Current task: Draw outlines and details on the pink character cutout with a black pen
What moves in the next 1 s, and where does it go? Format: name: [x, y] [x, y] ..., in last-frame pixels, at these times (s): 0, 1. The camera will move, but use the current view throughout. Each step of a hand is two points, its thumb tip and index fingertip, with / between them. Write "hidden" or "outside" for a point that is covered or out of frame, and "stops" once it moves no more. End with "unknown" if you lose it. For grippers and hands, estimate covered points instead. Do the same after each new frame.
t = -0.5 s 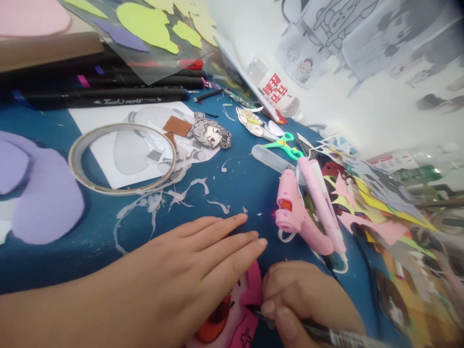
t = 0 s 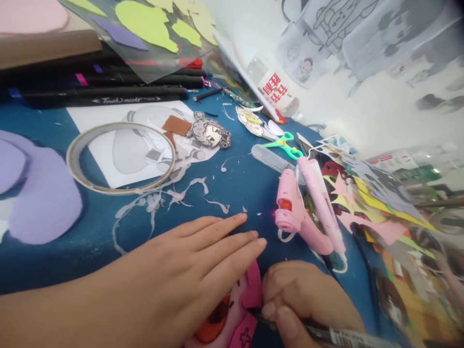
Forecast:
left hand: [194, 342]/[259, 256] outside/[261, 255]
right hand: [285, 304]/[273, 327] [263, 334]/[263, 308]

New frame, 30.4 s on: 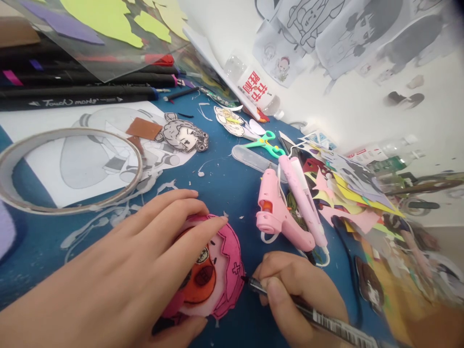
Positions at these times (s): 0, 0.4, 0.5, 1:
black pen with barcode label: [318, 319] [324, 314] [336, 308] [418, 308]
right hand: [271, 274]/[278, 305] [273, 274]/[287, 310] [283, 264]/[288, 299] [325, 238]/[312, 278]

